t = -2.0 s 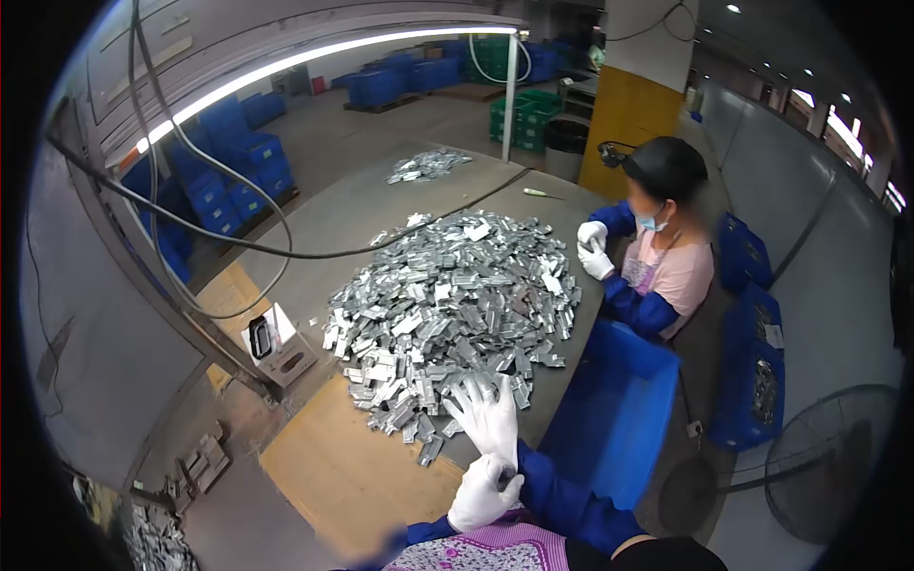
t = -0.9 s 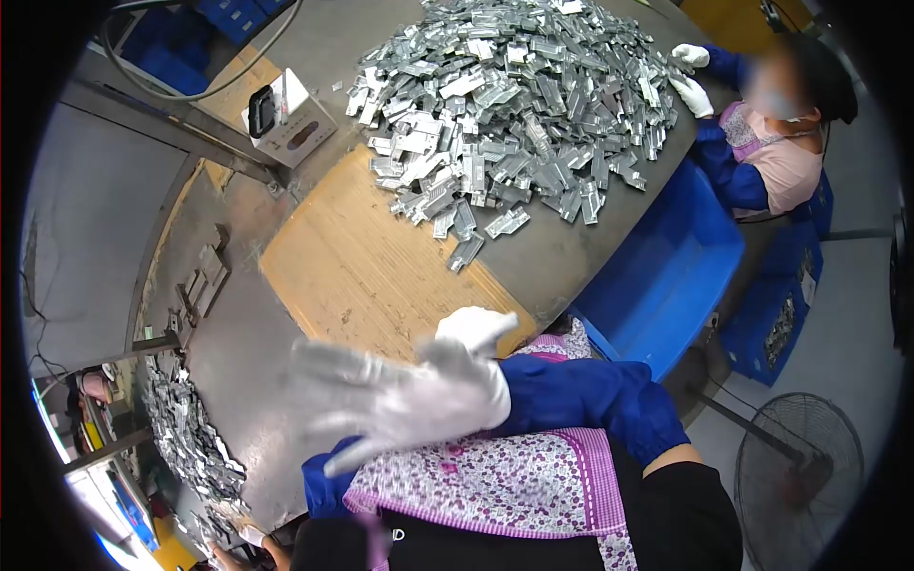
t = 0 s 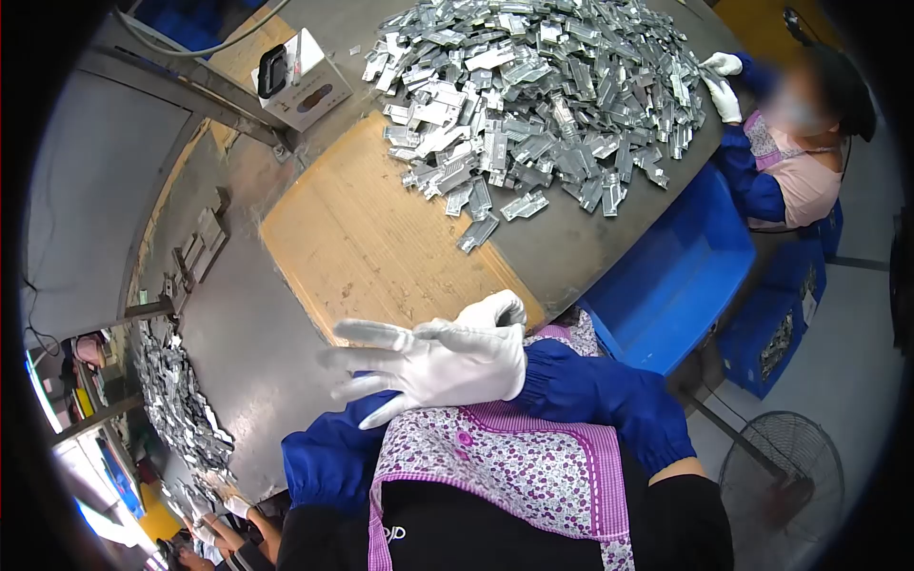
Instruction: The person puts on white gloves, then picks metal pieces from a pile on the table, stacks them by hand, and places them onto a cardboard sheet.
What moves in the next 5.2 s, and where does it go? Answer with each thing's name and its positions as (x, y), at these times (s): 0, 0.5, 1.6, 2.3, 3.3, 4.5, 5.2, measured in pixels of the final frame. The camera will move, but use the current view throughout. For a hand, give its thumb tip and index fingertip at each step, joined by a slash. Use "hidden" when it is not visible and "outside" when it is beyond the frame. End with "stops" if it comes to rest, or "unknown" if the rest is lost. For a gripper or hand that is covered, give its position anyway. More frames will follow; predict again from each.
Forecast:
stack of silver metal pieces: (478, 233) (489, 231) (484, 264) (482, 287) (446, 279) (467, 280) (465, 282)
flat silver metal piece: (524, 206) (513, 207) (515, 266) (509, 293) hidden hidden hidden
left hand: (529, 314)/(531, 299) (480, 244)/(466, 240) (493, 279)/(486, 257) (495, 296)/(504, 287) (452, 280)/(462, 278) (465, 274)/(476, 267) (464, 277)/(475, 271)
right hand: (477, 312)/(372, 336) (529, 218)/(530, 196) (532, 270)/(525, 276) (526, 283)/(521, 298) (471, 207)/(491, 200) (565, 171)/(585, 149) (529, 258)/(524, 233)

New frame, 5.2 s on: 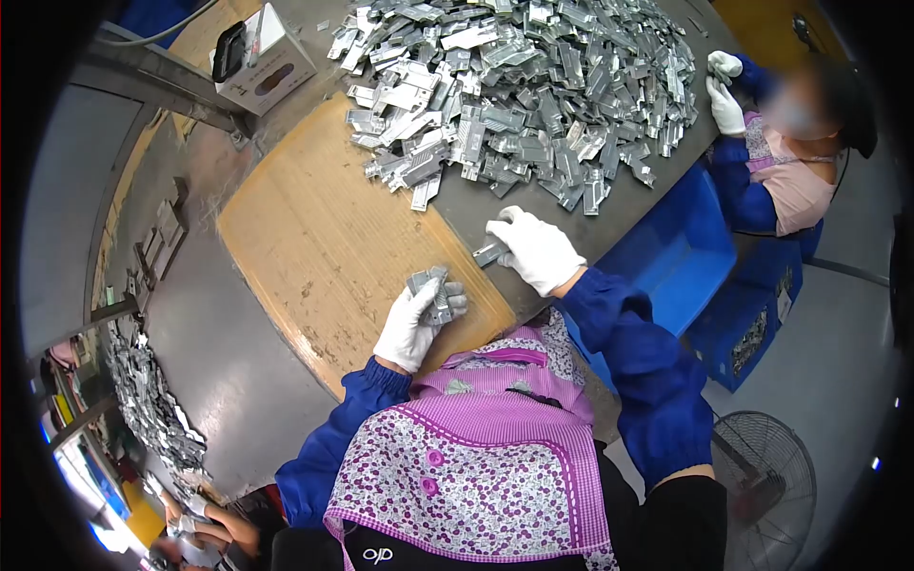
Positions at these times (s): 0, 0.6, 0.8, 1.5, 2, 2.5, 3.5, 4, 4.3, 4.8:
stack of silver metal pieces: (431, 293) (451, 302) (457, 305) (472, 317) (512, 348) (596, 358) (585, 303) (590, 305) (590, 305) hidden
flat silver metal piece: (491, 253) (476, 291) (480, 295) (506, 291) (505, 279) (505, 279) (523, 260) (510, 261) (369, 253) (355, 259)
left hand: (431, 281)/(443, 273) (443, 289)/(457, 271) (453, 290)/(466, 273) (455, 301)/(470, 293) (501, 315)/(519, 316) (589, 340)/(583, 300) (534, 264)/(531, 259) (520, 267)/(517, 258) (373, 252)/(369, 247) (383, 261)/(346, 226)
right hand: (502, 259)/(497, 231) (486, 294)/(483, 296) (489, 298)/(487, 298) (513, 289)/(507, 291) (509, 317)/(504, 301) (586, 324)/(577, 312) (584, 293)/(590, 293) (626, 253)/(621, 250) (618, 233)/(627, 228) (558, 195)/(568, 184)

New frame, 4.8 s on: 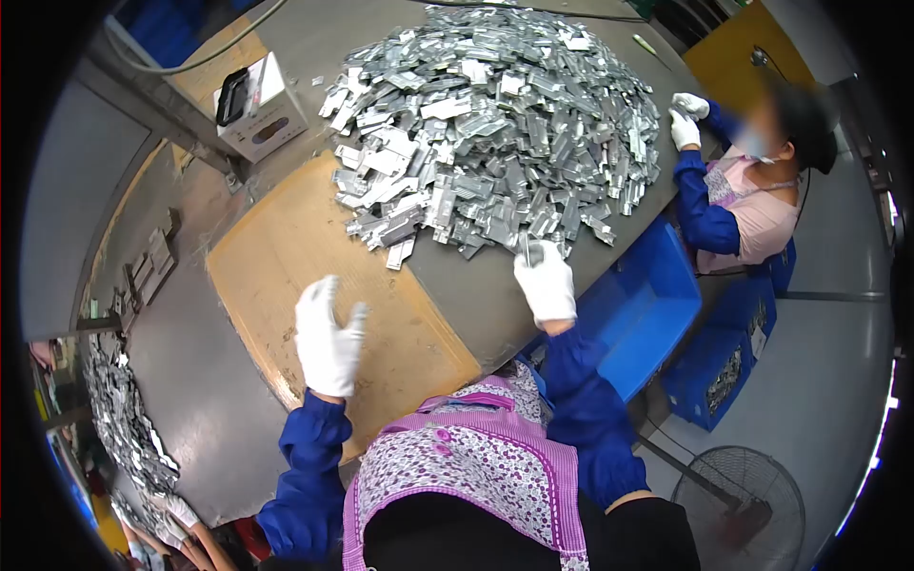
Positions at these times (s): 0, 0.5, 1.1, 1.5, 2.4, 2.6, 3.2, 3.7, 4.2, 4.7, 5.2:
stack of silver metal pieces: hidden (419, 358) (414, 341) (425, 343) (433, 364) (426, 358) (422, 349) (447, 356) (434, 356) (425, 360) (419, 359)
left hand: (361, 313)/(329, 279) (408, 325)/(425, 321) (387, 319)/(420, 309) (392, 327)/(423, 315) (424, 345)/(438, 339) (425, 343)/(439, 339) (421, 334)/(436, 329) (437, 343)/(455, 335) (436, 348)/(445, 329) (422, 343)/(436, 336) (417, 347)/(430, 332)
right hand: (521, 256)/(530, 246) (484, 252)/(511, 227) (445, 331)/(454, 320) (444, 361)/(446, 347) (447, 350)/(456, 332) (527, 259)/(554, 252) (517, 277)/(512, 284) (458, 341)/(461, 359) (517, 250)/(554, 246) (511, 261)/(546, 246) (476, 337)/(475, 339)

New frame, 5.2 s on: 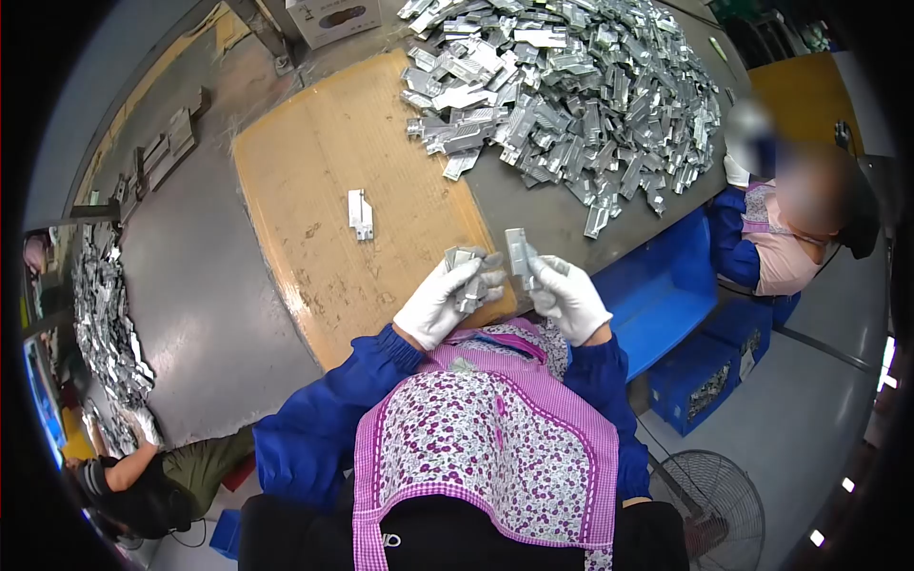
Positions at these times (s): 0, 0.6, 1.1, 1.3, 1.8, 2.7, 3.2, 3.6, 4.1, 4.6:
stack of silver metal pieces: (467, 278) (468, 281) (476, 296) (477, 286) (479, 285) (621, 322) (566, 341) hidden hidden hidden
stack of silver metal pieces: hidden hidden hidden hidden hidden hidden (527, 109) (504, 219) (488, 210) (495, 224)
left hand: (469, 263)/(483, 252) (476, 264)/(483, 261) (488, 278)/(492, 278) (483, 268)/(494, 262) (478, 272)/(496, 255) (604, 350)/(628, 304) (533, 127)/(521, 96) (481, 225)/(504, 209) (501, 219)/(475, 195) (505, 228)/(495, 223)
right hand: (537, 265)/(532, 268) (593, 228)/(600, 232) (590, 208)/(608, 208) (548, 253)/(556, 240) (507, 302)/(511, 297) (635, 324)/(624, 302) (573, 335)/(580, 335) (624, 197)/(624, 188) (537, 145)/(548, 143) (548, 228)/(547, 220)

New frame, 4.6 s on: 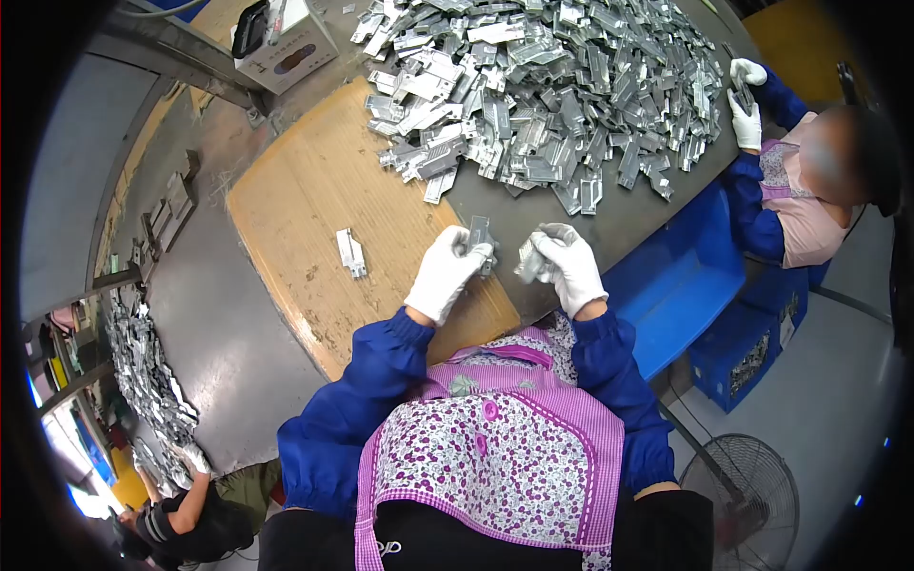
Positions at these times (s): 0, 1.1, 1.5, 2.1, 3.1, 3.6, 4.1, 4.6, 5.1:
stack of silver metal pieces: (480, 244) (480, 292) (455, 306) (463, 286) (449, 291) (448, 292) stops
left hand: (490, 248)/(481, 243) (470, 264)/(483, 257) (458, 263)/(481, 264) (435, 250)/(478, 243) (439, 264)/(466, 254) (437, 278)/(463, 253) (440, 286)/(455, 259) stops
right hand: (537, 239)/(539, 228) (491, 275)/(495, 261) (515, 180)/(532, 146) (477, 295)/(496, 288) (491, 275)/(479, 265) (479, 314)/(469, 305) (485, 220)/(520, 187) (481, 282)/(489, 269) (466, 316)/(468, 307)

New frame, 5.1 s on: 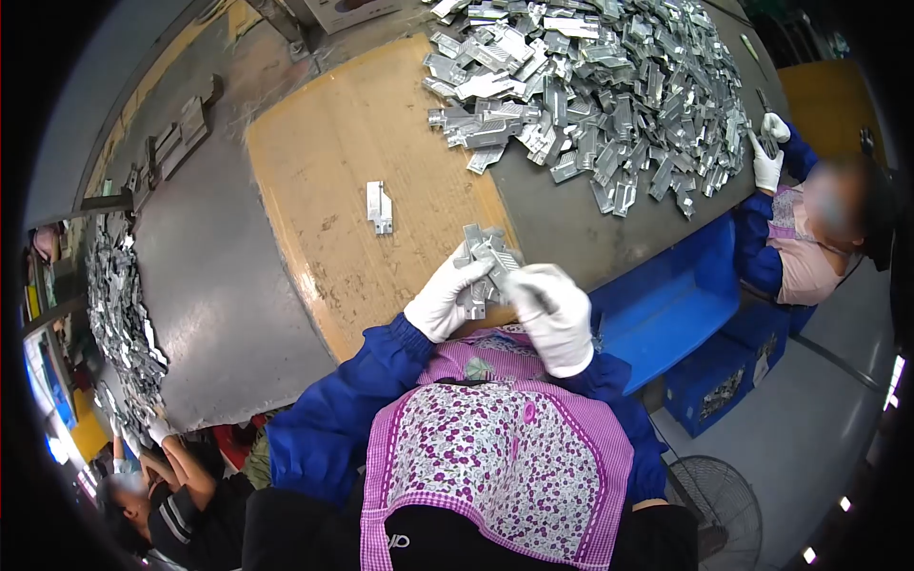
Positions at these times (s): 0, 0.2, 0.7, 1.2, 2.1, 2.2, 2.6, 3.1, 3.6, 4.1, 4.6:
stack of silver metal pieces: (487, 270) (494, 270) (578, 294) (564, 263) (502, 270) (504, 270) (469, 266) (389, 291) (516, 273) (529, 270) (524, 270)
flat silver metal piece: hidden hidden hidden hidden hidden hidden (490, 250) (428, 219) (429, 218) (429, 217) (465, 219)
left hand: (488, 259)/(497, 230) (494, 269)/(504, 237) (574, 316)/(589, 280) (537, 251)/(549, 248) (488, 247)/(510, 242) (493, 248)/(515, 245) (468, 253)/(476, 235) (387, 280)/(395, 260) (530, 303)/(509, 258) (437, 231)/(398, 196) (467, 242)/(450, 211)
right hand: (511, 290)/(515, 280) (562, 253)/(556, 242) (585, 255)/(555, 240) (550, 256)/(573, 232) (515, 275)/(524, 248) (509, 277)/(523, 249) (491, 258)/(498, 232) (437, 213)/(446, 191) (522, 252)/(500, 250) (536, 247)/(508, 242) (528, 248)/(502, 242)

